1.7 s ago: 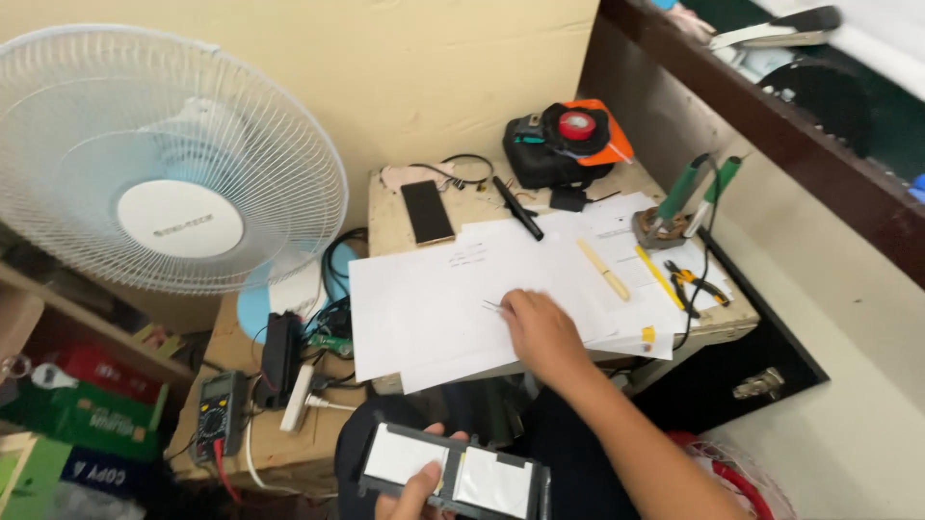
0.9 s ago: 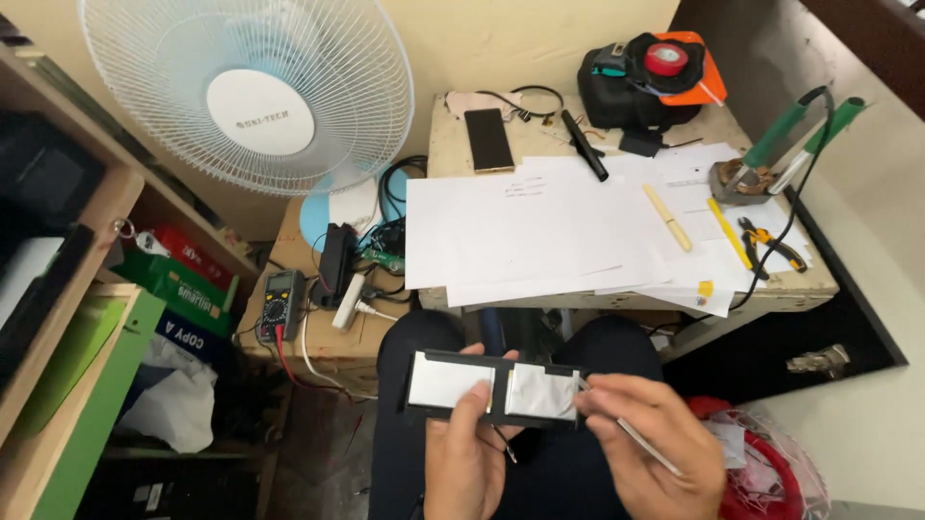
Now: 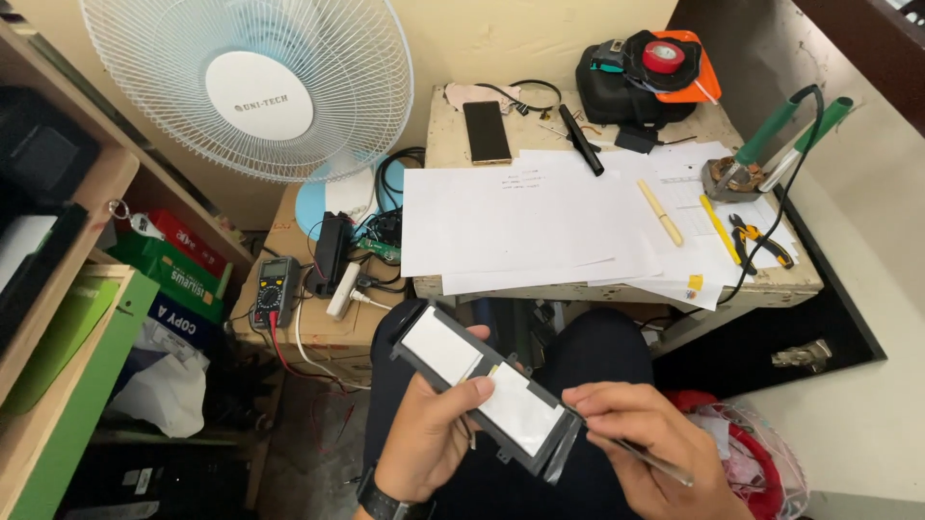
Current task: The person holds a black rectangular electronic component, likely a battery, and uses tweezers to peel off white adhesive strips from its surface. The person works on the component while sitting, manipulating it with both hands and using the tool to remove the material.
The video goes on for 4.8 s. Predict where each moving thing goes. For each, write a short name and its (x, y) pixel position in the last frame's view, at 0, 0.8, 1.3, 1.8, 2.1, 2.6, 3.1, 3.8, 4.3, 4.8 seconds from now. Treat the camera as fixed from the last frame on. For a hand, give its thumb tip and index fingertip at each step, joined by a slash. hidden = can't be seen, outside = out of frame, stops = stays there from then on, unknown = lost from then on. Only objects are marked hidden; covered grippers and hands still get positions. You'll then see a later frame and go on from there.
black battery pack with white cells: (484, 387) (491, 394) (494, 396) (493, 393) (493, 398) (484, 397) (493, 390) (508, 358) (507, 343) (494, 341)
metal tweezers: (636, 451) (642, 494) (641, 479) (640, 465) (642, 465) (634, 468) (644, 449) (664, 450) (633, 446) (620, 431)
left hand: (490, 380)/(483, 335) (496, 387)/(500, 341) (501, 392)/(506, 348) (495, 380)/(506, 338) (473, 360)/(507, 343) (459, 364)/(508, 347) (484, 399)/(494, 333) (431, 418)/(524, 348) (544, 393)/(549, 355) (531, 385)/(534, 351)
right hand: (595, 439)/(587, 426) (596, 485)/(580, 467) (600, 486)/(580, 468) (599, 458)/(598, 443) (605, 456)/(601, 443) (595, 461)/(587, 448) (604, 437)/(609, 430) (621, 427)/(634, 422) (593, 426)/(603, 420) (583, 420)/(596, 409)

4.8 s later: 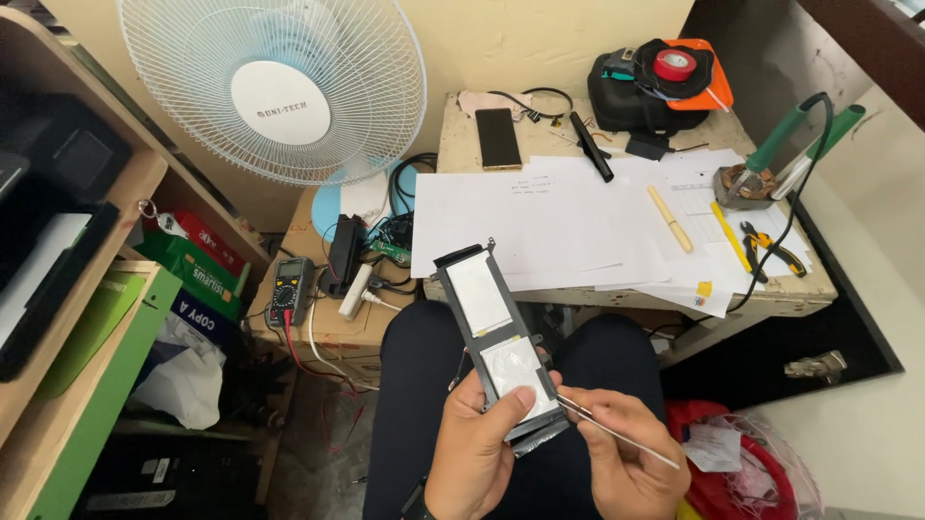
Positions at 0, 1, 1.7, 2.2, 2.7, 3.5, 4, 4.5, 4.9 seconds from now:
metal tweezers: (619, 432) (618, 451) (617, 467) (648, 409) (571, 402) (567, 402) (579, 385) (567, 389) (568, 391)
left hand: (532, 385)/(536, 352) (532, 387)/(538, 358) (532, 389)/(539, 360) (533, 387)/(536, 359) (534, 396)/(540, 372) (535, 401)/(541, 383) (523, 390)/(527, 366) (530, 391)/(536, 378) (525, 389)/(534, 374)
right hand: (583, 421)/(595, 410) (580, 434)/(585, 424) (569, 427)/(573, 423) (618, 401)/(627, 393) (542, 416)/(549, 395) (562, 404)/(564, 411) (557, 390)/(549, 385) (549, 385)/(539, 383) (555, 394)/(547, 391)

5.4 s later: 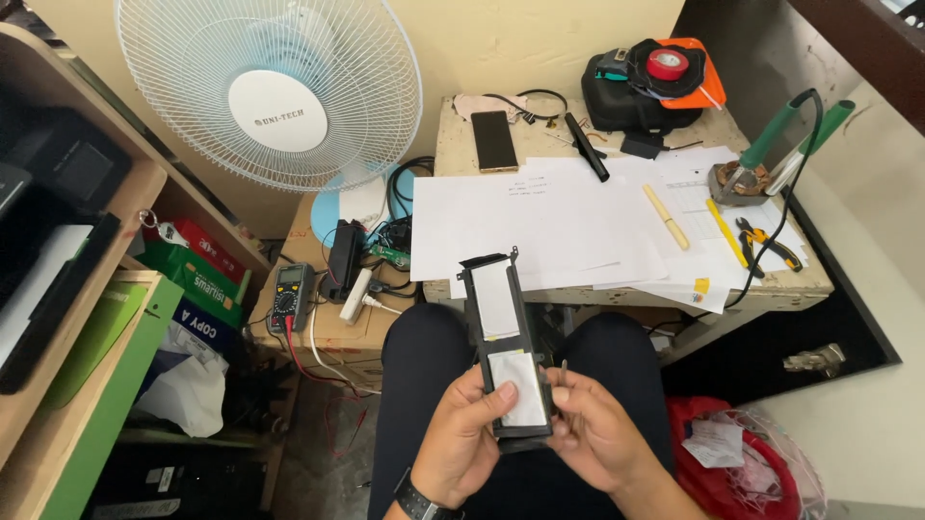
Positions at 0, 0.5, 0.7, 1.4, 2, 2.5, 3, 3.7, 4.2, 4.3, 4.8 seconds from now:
black battery pack with white cells: (504, 345) (505, 348) (512, 354) (506, 357) (503, 366) (511, 373) (513, 374) (514, 373) (509, 376) stops
metal tweezers: (562, 383) (580, 377) (578, 383) (589, 369) (605, 389) (568, 432) (566, 434) (587, 419) (594, 417) (592, 421) (581, 401)
left hand: (516, 383)/(531, 364) (514, 382)/(523, 352) (521, 391)/(532, 364) (507, 399)/(523, 364) (507, 379)/(533, 358) (511, 380)/(538, 377) (514, 380)/(547, 385) (512, 377)/(536, 369) (522, 385)/(535, 365) (528, 389)/(537, 366) (519, 378)/(526, 369)
right hand: (551, 392)/(539, 391) (565, 390)/(545, 369) (546, 400)/(548, 396) (570, 381)/(551, 372) (577, 396)/(571, 377) (540, 406)/(548, 405) (545, 406)/(545, 401) (558, 392)/(562, 392) (559, 397)/(566, 400) (559, 397)/(567, 402) (606, 419)/(573, 414)

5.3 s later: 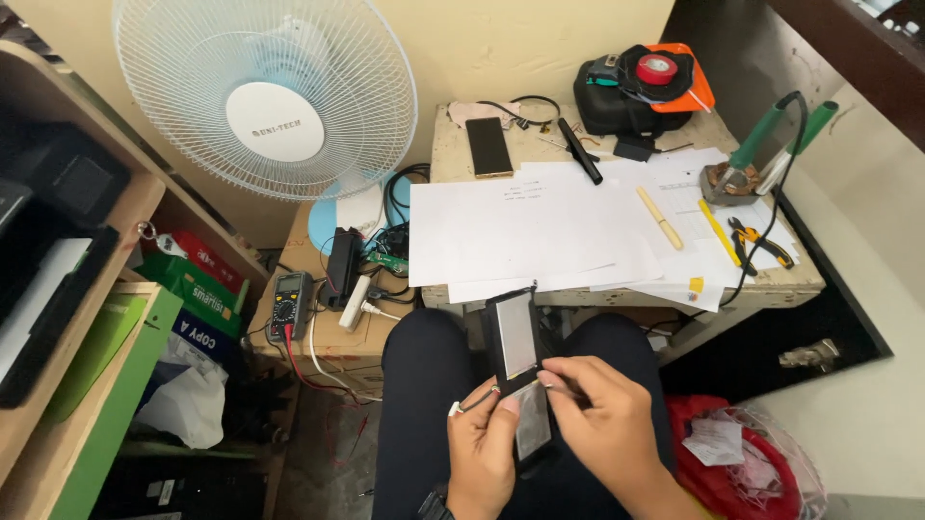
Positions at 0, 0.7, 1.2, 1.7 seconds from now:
black battery pack with white cells: (520, 378) (514, 382) (508, 376) (500, 380)
metal tweezers: (569, 386) (558, 378) (555, 373) (533, 364)
left hand: (512, 395)/(537, 375) (509, 379)/(517, 381) (506, 377)/(514, 395) (503, 382)/(515, 372)
right hand: (551, 378)/(544, 368) (552, 381)/(549, 389) (529, 375)/(534, 354) (525, 362)/(527, 359)

